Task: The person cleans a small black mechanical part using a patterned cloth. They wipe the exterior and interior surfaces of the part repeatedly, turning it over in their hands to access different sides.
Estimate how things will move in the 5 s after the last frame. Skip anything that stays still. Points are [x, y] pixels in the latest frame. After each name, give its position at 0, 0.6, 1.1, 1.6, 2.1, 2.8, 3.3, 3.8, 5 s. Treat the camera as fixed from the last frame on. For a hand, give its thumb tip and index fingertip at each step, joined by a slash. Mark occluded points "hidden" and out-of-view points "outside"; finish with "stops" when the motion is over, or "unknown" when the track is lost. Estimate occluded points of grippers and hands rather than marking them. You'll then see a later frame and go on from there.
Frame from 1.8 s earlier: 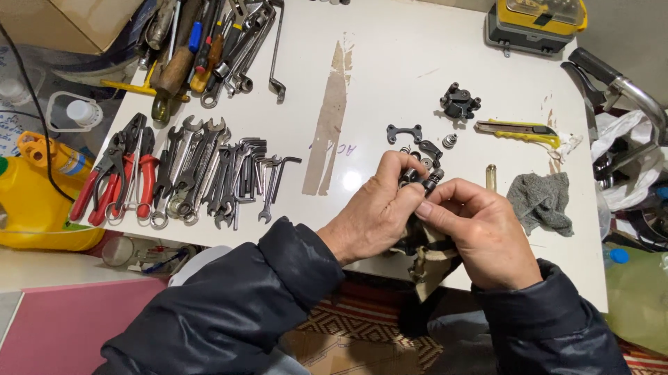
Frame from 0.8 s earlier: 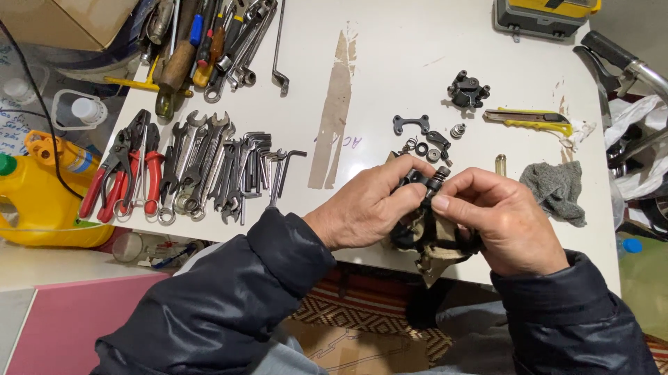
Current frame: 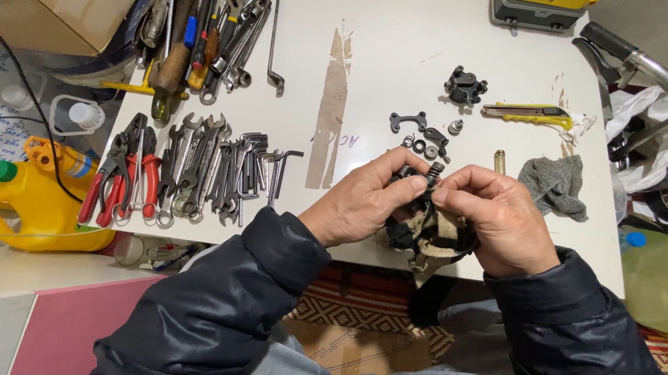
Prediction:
black brake caliper body with spring bolts: [415, 186] [416, 182] [417, 178] [421, 171] [409, 163] [407, 160] [405, 166] [410, 162] [416, 155]
camouflage patterned cloth: [430, 234] [437, 226] [430, 227] [430, 227] [408, 231] [422, 198] [424, 201] [427, 202] [428, 212]
left hand: [422, 182]/[426, 182] [421, 171]/[423, 170] [426, 195]/[428, 168] [428, 191]/[437, 153] [395, 142]/[417, 134] [398, 141]/[419, 134] [404, 146]/[417, 149] [410, 150]/[426, 138] [421, 166]/[420, 136]
right hand: [437, 196]/[443, 196] [462, 185]/[467, 187] [461, 161]/[448, 154] [448, 186]/[448, 164] [428, 205]/[420, 190] [427, 179]/[430, 156] [434, 175]/[428, 157] [438, 178]/[436, 160] [449, 173]/[448, 161]

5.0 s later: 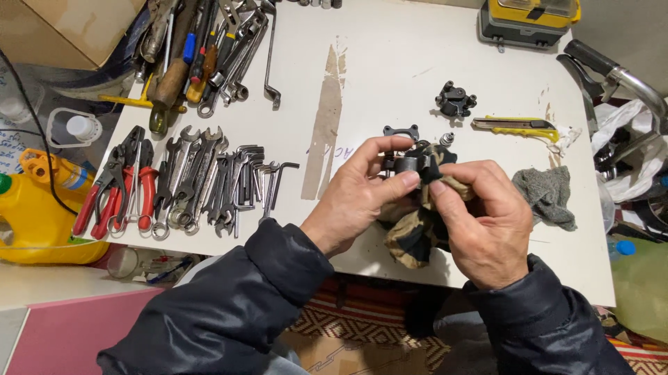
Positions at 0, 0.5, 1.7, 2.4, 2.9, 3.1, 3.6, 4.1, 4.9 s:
black brake caliper body with spring bolts: [408, 167] [409, 173] [406, 175] [420, 187] [417, 186] [421, 189] [402, 178] [398, 178] [403, 185]
camouflage patterned cloth: [420, 222] [422, 224] [430, 197] [436, 212] [426, 220] [434, 218] [423, 219] [422, 215] [427, 214]
left hand: [413, 177]/[412, 148] [418, 186]/[418, 158] [414, 180]/[412, 149] [422, 190]/[422, 155] [421, 190]/[419, 160] [426, 193]/[425, 159] [431, 195]/[419, 158] [421, 176]/[431, 177] [419, 170]/[424, 179]
right hand: [440, 183]/[439, 172] [445, 181]/[445, 175] [475, 157]/[462, 139] [470, 164]/[477, 151] [453, 177]/[450, 165] [470, 163]/[474, 156] [442, 188]/[437, 171] [449, 186]/[446, 168] [437, 195]/[432, 176]

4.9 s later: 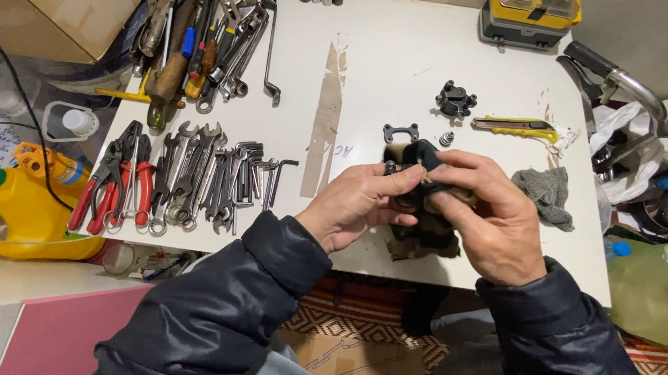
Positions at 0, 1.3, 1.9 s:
camouflage patterned cloth: [428, 214] [429, 222] [429, 228]
left hand: [420, 170]/[425, 179] [423, 202]/[411, 164] [422, 211]/[412, 160]
right hand: [437, 195]/[433, 176] [452, 174]/[449, 166] [447, 177]/[444, 171]

